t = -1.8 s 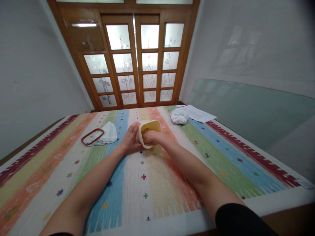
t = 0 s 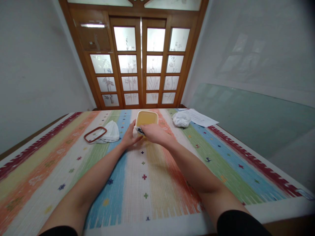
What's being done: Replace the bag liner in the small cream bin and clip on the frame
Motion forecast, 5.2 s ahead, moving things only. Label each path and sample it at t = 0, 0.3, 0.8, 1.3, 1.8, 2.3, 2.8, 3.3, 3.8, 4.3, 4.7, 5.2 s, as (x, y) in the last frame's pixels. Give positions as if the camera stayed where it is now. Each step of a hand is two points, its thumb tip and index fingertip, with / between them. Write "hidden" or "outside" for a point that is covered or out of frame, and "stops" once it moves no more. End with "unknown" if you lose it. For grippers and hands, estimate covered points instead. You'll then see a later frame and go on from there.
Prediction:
small cream bin: (146, 123) (149, 123) (143, 126) (144, 131) (147, 133) (147, 132) (149, 134) (149, 134) (145, 128) (148, 131) (145, 128) (145, 128)
gray patterned cloth: (140, 131) (142, 124) (136, 131) (140, 139) (141, 138) (143, 138) (143, 139) (143, 139) (143, 136) (142, 137) (143, 134) (141, 134)
left hand: (142, 137)/(137, 121) (144, 138)/(139, 122) (141, 136)/(132, 121) (143, 142)/(136, 123) (144, 142)/(140, 123) (144, 143)/(139, 123) (144, 142)/(142, 124) (145, 144)/(143, 125) (144, 140)/(137, 122) (145, 141)/(141, 124) (145, 140)/(137, 122) (144, 139)/(136, 121)
right hand: (144, 134)/(143, 133) (143, 126)/(142, 124) (138, 133)/(136, 132) (145, 141)/(143, 142) (140, 141)/(139, 139) (149, 139)/(146, 142) (145, 142)/(142, 140) (143, 142)/(143, 141) (145, 139)/(145, 141) (141, 140)/(142, 139) (146, 137)/(146, 138) (145, 137)/(144, 139)

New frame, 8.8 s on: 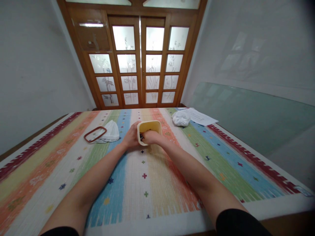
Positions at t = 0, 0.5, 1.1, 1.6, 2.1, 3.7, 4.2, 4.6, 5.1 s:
small cream bin: (149, 132) (146, 130) (144, 128) (144, 127) (146, 131) (149, 133) (145, 128) (148, 132) (146, 128)
left hand: (145, 142)/(142, 124) (144, 141)/(138, 121) (143, 139)/(137, 121) (142, 139)/(136, 121) (143, 140)/(139, 123) (143, 141)/(142, 124) (143, 138)/(136, 121) (144, 141)/(141, 123) (144, 140)/(137, 121)

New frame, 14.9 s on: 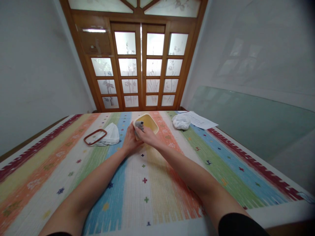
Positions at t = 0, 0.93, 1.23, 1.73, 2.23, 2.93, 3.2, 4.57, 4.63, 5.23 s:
small cream bin: (146, 127) (150, 134) (146, 130) (149, 133) (147, 131) (145, 129) (149, 135) (150, 136) (150, 135) (148, 133)
gray patterned cloth: (139, 127) (143, 134) (144, 136) (143, 138) (144, 139) (143, 137) (145, 141) (147, 139) (147, 138) (144, 135)
left hand: (145, 139)/(134, 123) (146, 146)/(141, 125) (145, 143)/(137, 123) (145, 145)/(140, 125) (145, 145)/(138, 124) (143, 142)/(136, 123) (145, 147)/(141, 126) (146, 147)/(144, 127) (146, 146)/(142, 126) (146, 146)/(141, 125)

